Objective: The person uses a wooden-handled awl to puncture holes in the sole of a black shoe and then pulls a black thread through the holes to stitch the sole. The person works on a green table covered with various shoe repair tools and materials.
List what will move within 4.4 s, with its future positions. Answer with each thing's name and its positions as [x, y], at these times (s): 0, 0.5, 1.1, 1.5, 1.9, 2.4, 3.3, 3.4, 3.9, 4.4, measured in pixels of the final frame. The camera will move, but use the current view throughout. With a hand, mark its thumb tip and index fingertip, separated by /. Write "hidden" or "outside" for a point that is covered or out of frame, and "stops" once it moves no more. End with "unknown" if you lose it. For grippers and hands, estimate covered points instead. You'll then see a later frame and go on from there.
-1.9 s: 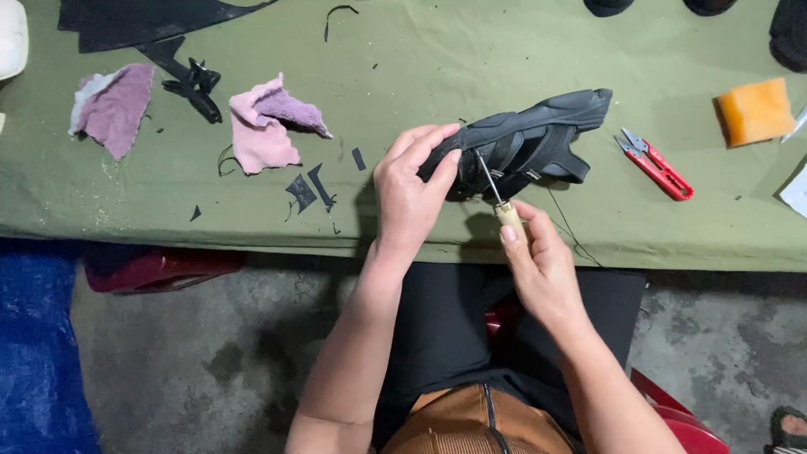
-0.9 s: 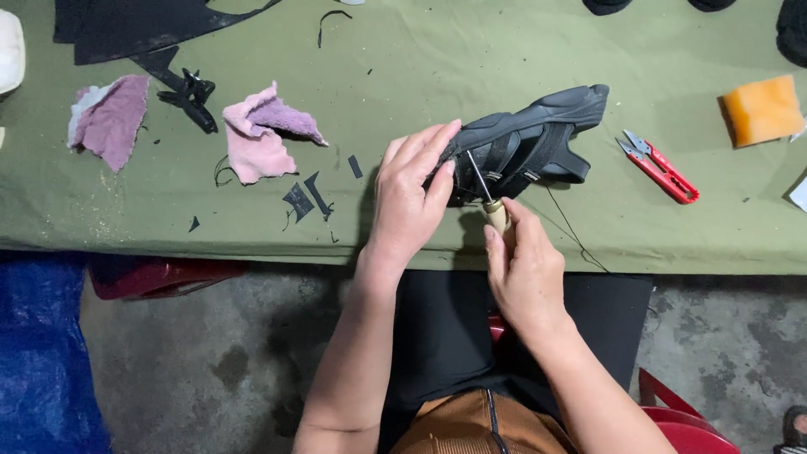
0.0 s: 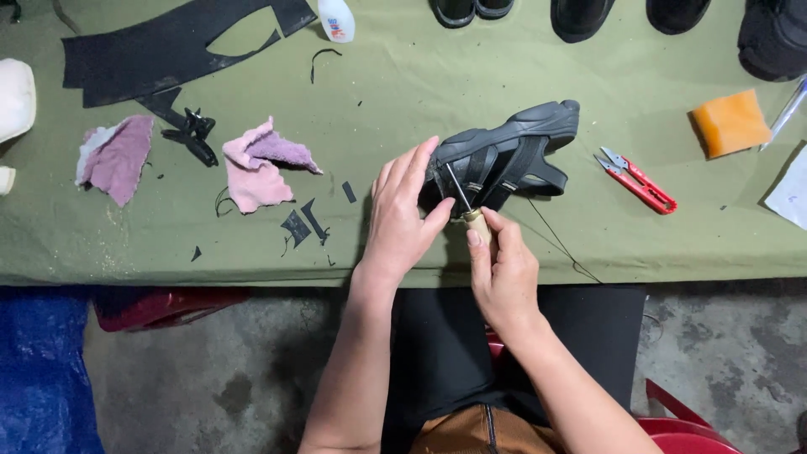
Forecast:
black sandal: [502, 156] [498, 148] [499, 150] [498, 150] [496, 144] [489, 134] [502, 150] stops
wooden-handled awl: [473, 218] [468, 210] [462, 205] [463, 201] [464, 198] [468, 197] [472, 204] [477, 210] [485, 212] [480, 207]
left hand: [451, 201]/[432, 137] [447, 193]/[428, 131] [443, 188]/[430, 131] [442, 189]/[430, 132] [444, 191]/[426, 133] [436, 179]/[423, 119] [431, 181]/[438, 135] [434, 186]/[441, 140] [439, 192]/[444, 148] [439, 194]/[440, 149]
right hand: [474, 235]/[484, 212] [469, 227]/[480, 203] [461, 220]/[473, 195] [472, 213]/[470, 194] [464, 216]/[472, 193] [464, 213]/[479, 187] [469, 219]/[479, 206] [474, 223]/[484, 211] [480, 230]/[497, 214] [487, 217]/[483, 216]

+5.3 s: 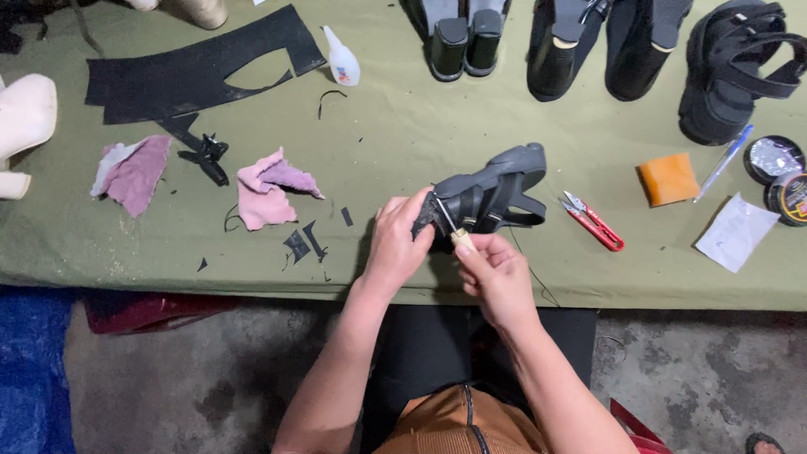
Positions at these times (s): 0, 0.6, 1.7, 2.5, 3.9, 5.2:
black sandal: [485, 195] [483, 193] [478, 194] [479, 198] [482, 220] [477, 218]
wooden-handled awl: [459, 237] [460, 237] [459, 241] [448, 244] [455, 255] [457, 263]
black stitching thread: [540, 280] [540, 280] [540, 280] [540, 280] [540, 280] [456, 249]
left hand: [428, 226]/[430, 190] [429, 226]/[432, 189] [430, 228]/[424, 194] [425, 221]/[423, 194] [438, 240]/[427, 246] [431, 240]/[424, 229]
right hand: [458, 246]/[458, 242] [459, 249]/[464, 243] [464, 263]/[466, 253] [447, 272]/[451, 262] [455, 286]/[466, 269] [471, 243]/[463, 258]

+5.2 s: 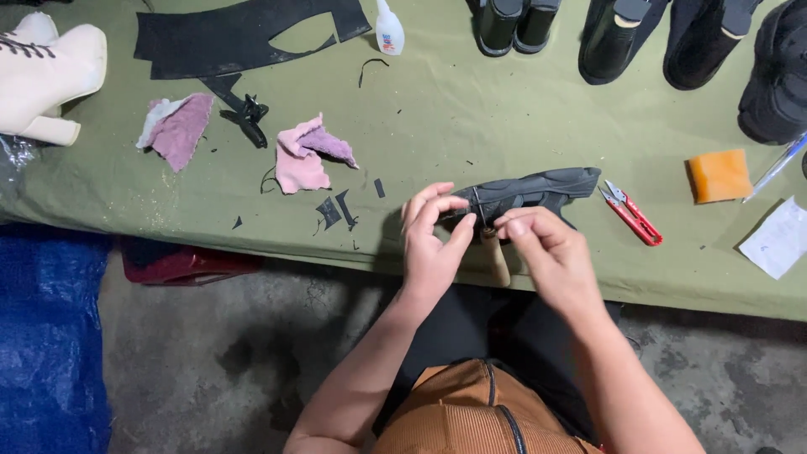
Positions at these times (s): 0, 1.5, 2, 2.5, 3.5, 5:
black sandal: [520, 198] [524, 198] [524, 201] [526, 202] [518, 188] [512, 221]
black stitching thread: [497, 227] hidden hidden [537, 267] [493, 217] [553, 262]
left hand: [470, 217]/[464, 205] [475, 205]/[469, 183] [475, 207]/[469, 185] [475, 208]/[469, 186] [474, 211]/[468, 189] [469, 211]/[457, 192]

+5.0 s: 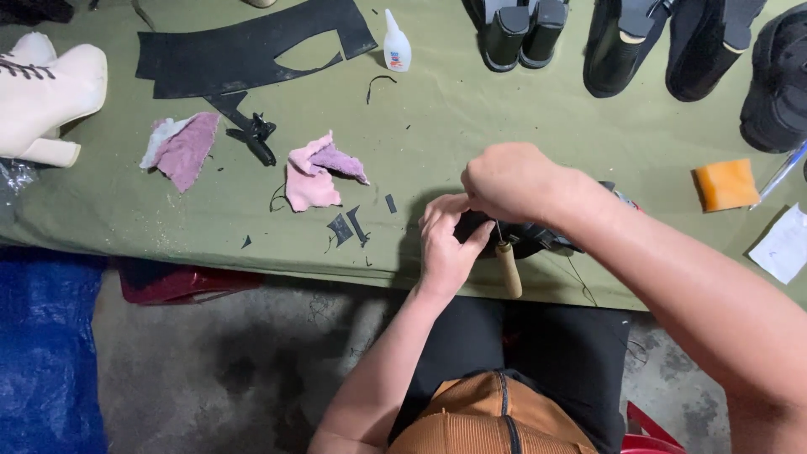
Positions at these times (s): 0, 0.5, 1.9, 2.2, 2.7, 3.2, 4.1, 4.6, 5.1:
black sandal: [535, 235] [533, 202] [537, 229] [536, 228] [537, 232] [527, 242] [519, 220] [531, 224] [529, 220]
black stitching thread: [577, 275] [510, 230] [590, 281] [589, 281] [589, 280] [579, 283] [591, 282] stops
left hand: [490, 225]/[478, 207] [493, 227]/[486, 208] [478, 232]/[512, 205] [478, 235]/[508, 203] [490, 234]/[505, 205] [490, 236]/[504, 213] [499, 217]/[494, 197] [498, 212]/[495, 199] [496, 216]/[482, 195]
right hand: [477, 204]/[492, 202] [519, 228]/[524, 228] [502, 187]/[508, 188] [491, 186]/[503, 190] [477, 197]/[490, 198] [492, 208]/[495, 203] [526, 221]/[526, 218] [521, 190]/[523, 187] [483, 189]/[492, 188]

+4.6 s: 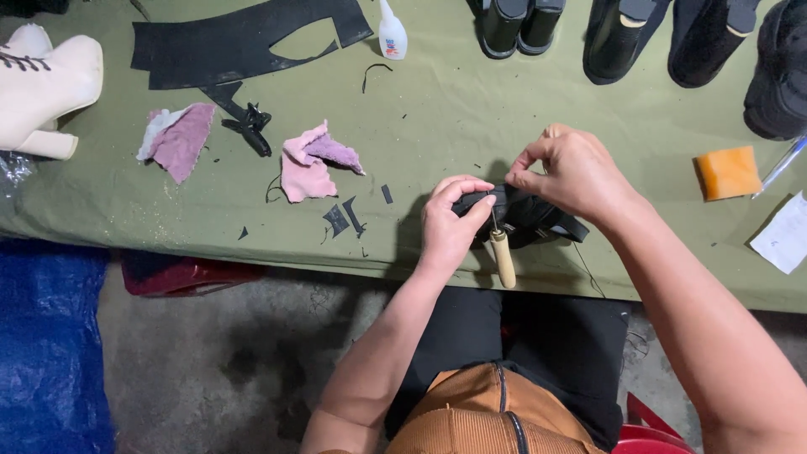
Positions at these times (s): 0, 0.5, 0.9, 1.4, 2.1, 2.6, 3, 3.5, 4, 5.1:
black sandal: [527, 213] [525, 209] [527, 222] [525, 202] [538, 214] [539, 209] stops
black stitching thread: [588, 269] [590, 270] [587, 270] [506, 234] [567, 268] [556, 270] [560, 265] [538, 279] [473, 225] [490, 225]
left hand: [492, 200]/[489, 187] [491, 205]/[476, 184] [488, 205]/[457, 178] [494, 215]/[477, 198] [506, 234]/[488, 235] [485, 227]/[485, 227] [483, 225]/[484, 230] [480, 227]/[480, 229] [459, 228]/[463, 220] [479, 228]/[486, 223]
right hand: [515, 178]/[518, 175] [478, 178]/[486, 176] [465, 187]/[480, 186] [518, 232]/[518, 233] [486, 316]/[488, 327] [584, 395]/[587, 398] [704, 412]/[710, 380] [681, 415]/[703, 436] [502, 266]/[519, 256] [497, 257]/[498, 248]

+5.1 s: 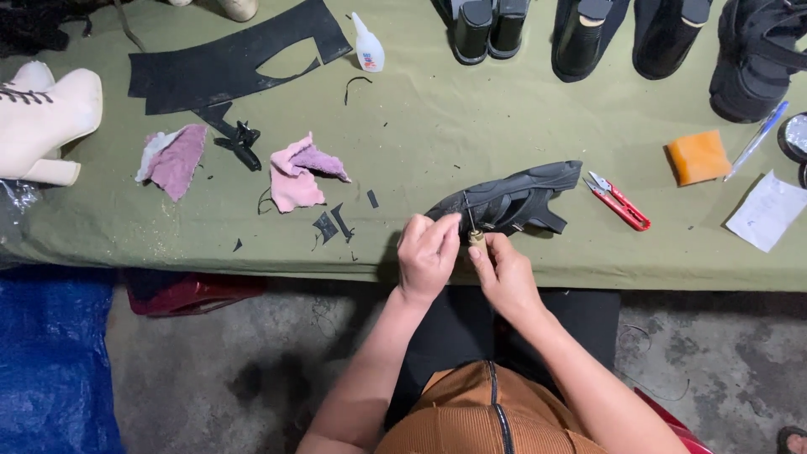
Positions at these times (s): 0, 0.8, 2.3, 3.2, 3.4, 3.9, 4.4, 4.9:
black stitching thread: [462, 219] [443, 211] [465, 204] [456, 221] [457, 220] [461, 224] [457, 213] [467, 215]
left hand: [451, 223]/[457, 218] [423, 221]/[423, 215] [460, 202]/[461, 198] [454, 227]/[440, 221] [455, 222]/[443, 221] [450, 226]/[449, 233] [449, 222]/[448, 205] [463, 217]/[457, 201]
right hand: [475, 252]/[476, 244] [470, 250]/[464, 244] [467, 250]/[460, 248] [469, 250]/[461, 248] [469, 249]/[462, 247] [477, 251]/[469, 247] [478, 252]/[469, 247] [489, 246]/[472, 256]

